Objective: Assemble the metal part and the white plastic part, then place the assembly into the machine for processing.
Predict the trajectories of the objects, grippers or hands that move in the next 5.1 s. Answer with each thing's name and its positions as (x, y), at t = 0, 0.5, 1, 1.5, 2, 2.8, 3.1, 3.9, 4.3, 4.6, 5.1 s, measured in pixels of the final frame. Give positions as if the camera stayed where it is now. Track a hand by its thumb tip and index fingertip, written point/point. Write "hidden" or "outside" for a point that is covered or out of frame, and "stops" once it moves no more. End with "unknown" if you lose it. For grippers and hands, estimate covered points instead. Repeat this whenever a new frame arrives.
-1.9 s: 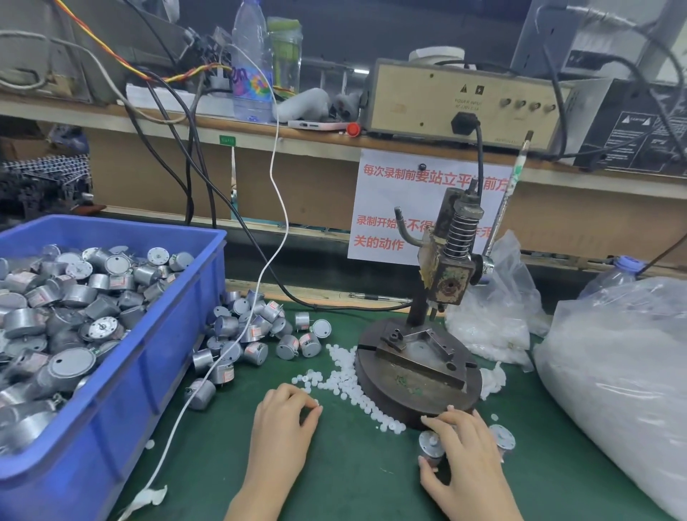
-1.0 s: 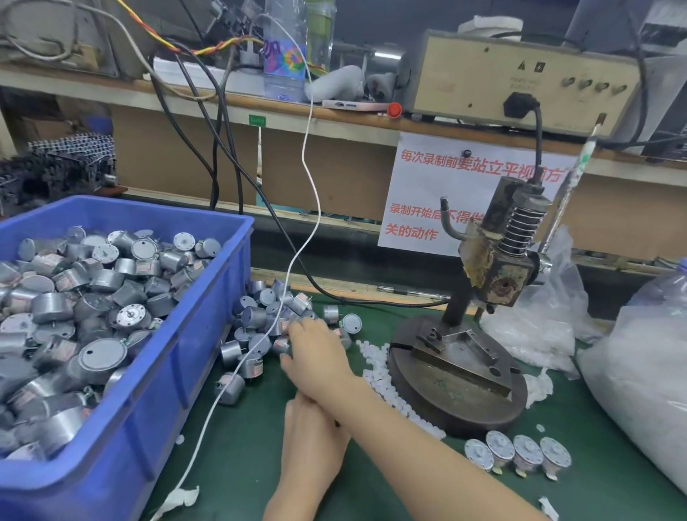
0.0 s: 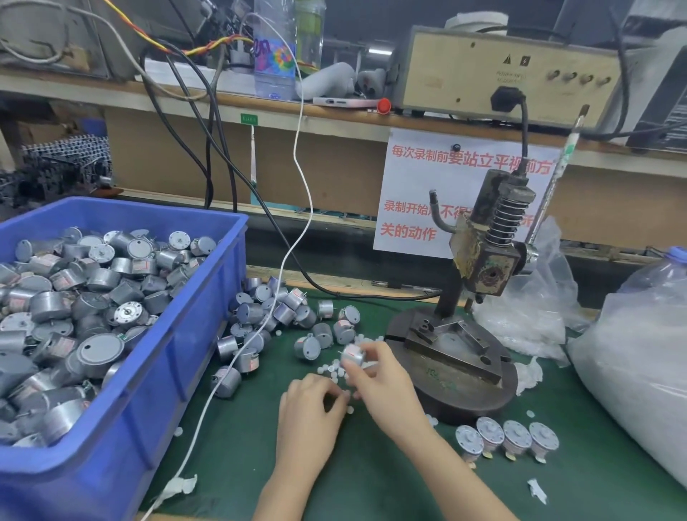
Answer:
small silver motor: (353, 356) (358, 393) (353, 397) (358, 400) (363, 403) (431, 345) (455, 335) stops
small silver motor: (307, 347) (307, 347) (307, 347) (307, 347) (307, 347) (307, 347) (307, 347) (324, 369) (330, 371) (326, 374) (322, 369)
metal press lever with green tape: (557, 175) (557, 175) (557, 175) (557, 175) (557, 175) (557, 175) (557, 175) (564, 171) (636, 228) (566, 185) (569, 167)
left hand: (348, 389)/(347, 400) (325, 379)/(331, 390) (326, 378)/(331, 390) (328, 381)/(332, 395) (322, 377)/(330, 386) (322, 377)/(327, 388) (321, 377)/(327, 387) (304, 377)/(289, 361) (314, 383)/(296, 347) (306, 380)/(296, 357) (297, 366)/(282, 348)
right hand: (340, 357)/(349, 350) (355, 386)/(356, 351) (349, 392)/(351, 350) (339, 397)/(341, 352) (346, 399)/(349, 367) (416, 344)/(425, 331) (442, 333)/(460, 325) (555, 192)/(546, 182) (563, 234)/(579, 238) (546, 277)/(540, 260) (447, 330)/(456, 313)

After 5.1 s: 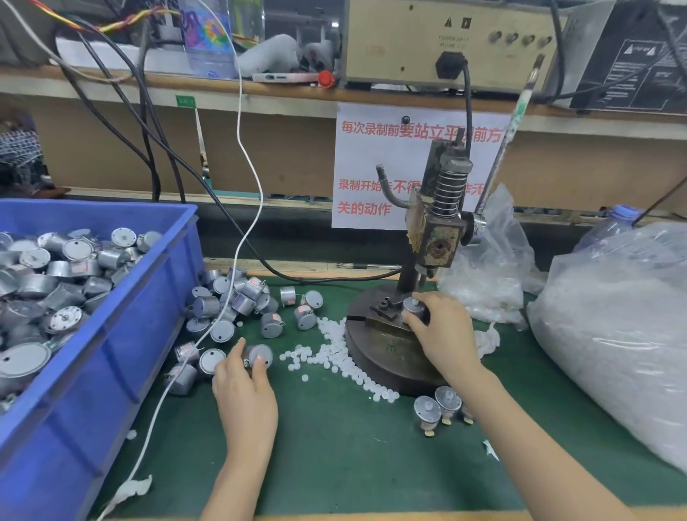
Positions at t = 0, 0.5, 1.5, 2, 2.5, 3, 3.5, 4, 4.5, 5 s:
small silver motor: (414, 309) (405, 417) (411, 418) stops
small silver motor: (259, 357) (264, 357) (339, 365) (338, 366) (315, 372) (307, 380) (328, 369) (349, 358) (371, 346) (415, 305)
left hand: (255, 356)/(241, 339) (258, 349)/(256, 337) (310, 374)/(307, 372) (312, 386)/(309, 387) (290, 365)/(299, 369) (283, 362)/(290, 364) (280, 362)/(291, 364) (279, 364)/(290, 366) (284, 368)/(294, 370) (287, 392)/(285, 369)
right hand: (406, 306)/(415, 288) (393, 444)/(394, 414) (322, 363)/(330, 348) (331, 360)/(333, 348) (312, 357)/(315, 329) (303, 361)/(305, 329) (286, 377)/(296, 334) (287, 445)/(298, 402) (362, 343)/(372, 305) (402, 304)/(419, 292)

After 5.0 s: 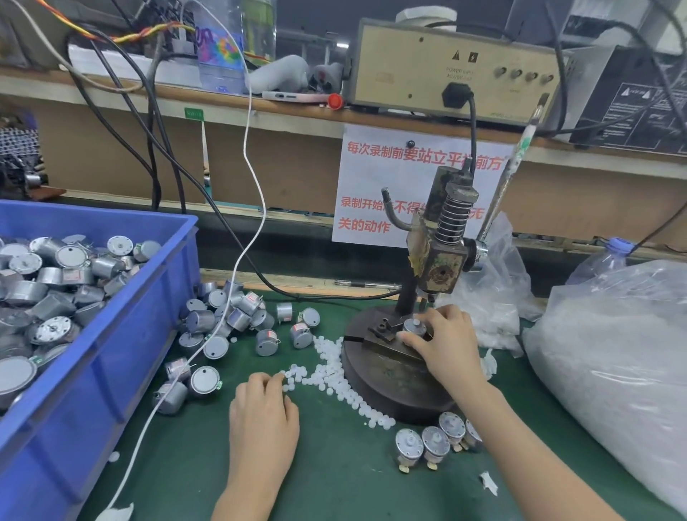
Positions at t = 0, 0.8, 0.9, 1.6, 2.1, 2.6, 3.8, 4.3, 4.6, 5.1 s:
small silver motor: (414, 329) (413, 333) (413, 333) (413, 333) (413, 333) (412, 333) (396, 438) stops
small silver motor: (204, 381) (204, 381) (204, 381) (204, 381) (204, 381) (204, 381) (204, 381) (197, 382) (278, 359) (301, 387)
metal press lever with green tape: (513, 167) (514, 164) (524, 171) (573, 205) (509, 166) stops
left hand: (280, 414)/(279, 390) (290, 395)/(291, 400) (293, 395)/(293, 400) (292, 398)/(290, 405) (293, 399)/(295, 390) (288, 393)/(288, 397) unknown
right hand: (400, 327)/(418, 315) (486, 205)/(484, 187) (507, 188)/(509, 166) (544, 228)/(561, 191) (498, 272)/(492, 269) (399, 328)/(414, 315) (208, 392)/(209, 356) (200, 382)/(207, 356) (260, 360)/(276, 348) (295, 380)/(297, 348)

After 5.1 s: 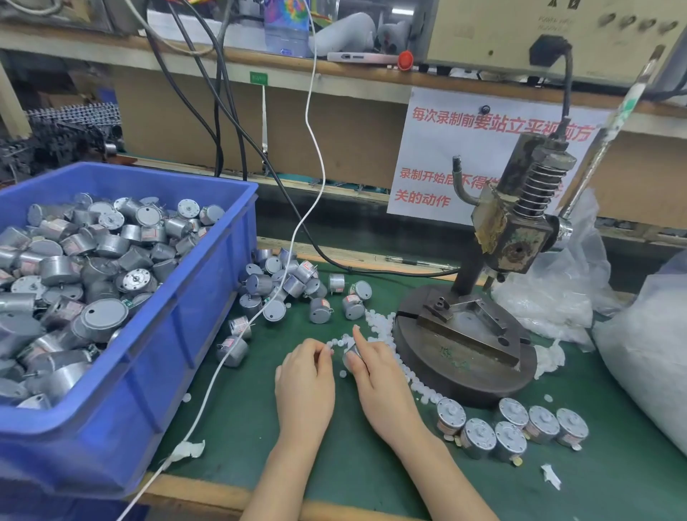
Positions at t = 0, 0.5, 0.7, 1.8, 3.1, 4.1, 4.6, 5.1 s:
small silver motor: (353, 357) (350, 358) (347, 360) (372, 372) (474, 314) (474, 314) (474, 314) (468, 316)
metal press lever with green tape: (611, 130) (611, 130) (611, 130) (611, 130) (611, 130) outside (614, 131) (614, 131)
left hand: (322, 345)/(329, 355) (321, 345)/(328, 357) (323, 347)/(330, 358) (317, 345)/(327, 354) (347, 360)/(344, 356) (344, 363)/(342, 361) (343, 362)/(341, 367) (358, 370)/(355, 380)
right hand: (349, 349)/(350, 319) (345, 349)/(343, 319) (340, 351)/(341, 319) (351, 372)/(361, 346) (537, 279)/(555, 244) (683, 160)/outside (569, 277)/(558, 257) (460, 313)/(470, 302)

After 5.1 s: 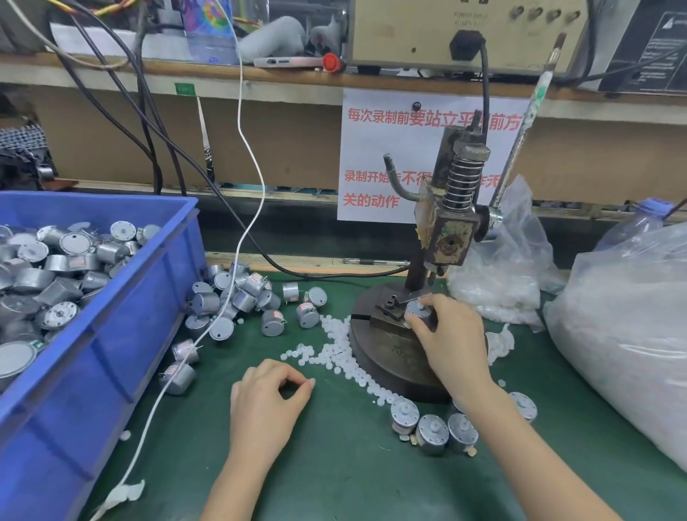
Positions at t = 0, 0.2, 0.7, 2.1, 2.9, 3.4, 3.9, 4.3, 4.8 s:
small silver motor: (419, 312) (390, 350) (379, 409) (381, 419) stops
small silver motor: (307, 315) (307, 315) (307, 315) (312, 367) (306, 378) (308, 377) (307, 374) (305, 372) (299, 399)
left hand: (313, 380)/(307, 392) (314, 378)/(312, 388) (313, 378)/(310, 385) (269, 363)/(287, 371) (270, 361)/(287, 372) (268, 360)/(284, 371) (267, 359)/(284, 372) (270, 360)/(283, 380) (270, 366)/(286, 379)
right hand: (410, 309)/(420, 297) (378, 353)/(381, 316) (362, 452)/(355, 409) (308, 359)/(301, 330) (303, 369)/(301, 330) (306, 367)/(307, 327) (298, 368)/(302, 325) (302, 377)/(292, 331) (304, 401)/(299, 377)

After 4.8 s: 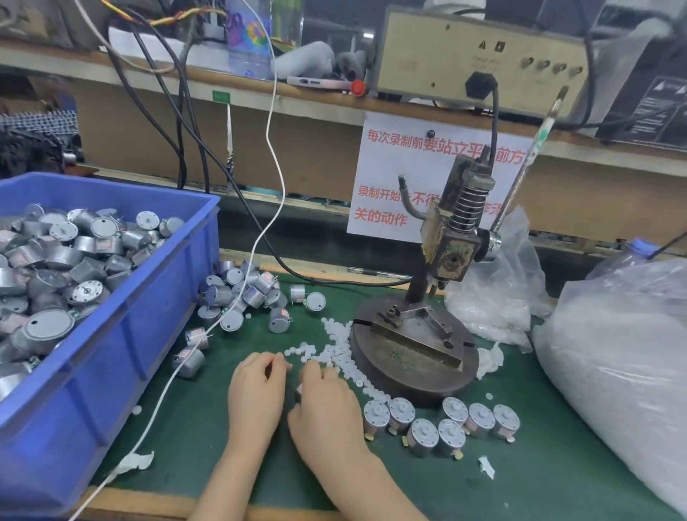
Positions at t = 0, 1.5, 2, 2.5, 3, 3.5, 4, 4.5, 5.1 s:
small silver motor: (301, 391) (422, 319) (422, 319) (422, 319) (422, 319) (415, 328) (361, 408) (364, 407) (368, 406)
small silver motor: (279, 320) (279, 320) (279, 320) (279, 320) (279, 320) (279, 320) (279, 320) (279, 320) (293, 311)
metal press lever with green tape: (530, 158) (529, 160) (591, 216) (572, 165) (528, 159) stops
left hand: (275, 358)/(289, 372) (301, 366)/(296, 356) (300, 364)/(293, 360) (299, 361)/(294, 361) (299, 362)/(298, 360) (300, 361)/(297, 363) (296, 360)/(292, 364) (311, 370)/(307, 361) (294, 366)/(294, 365)
right hand: (305, 393)/(302, 371) (514, 195)/(501, 188) (561, 203)/(562, 217) (540, 182)/(545, 164) (446, 304)/(442, 308) (397, 325)/(415, 318) (349, 437)/(369, 417) (294, 325)/(307, 308) (285, 315)/(288, 318)

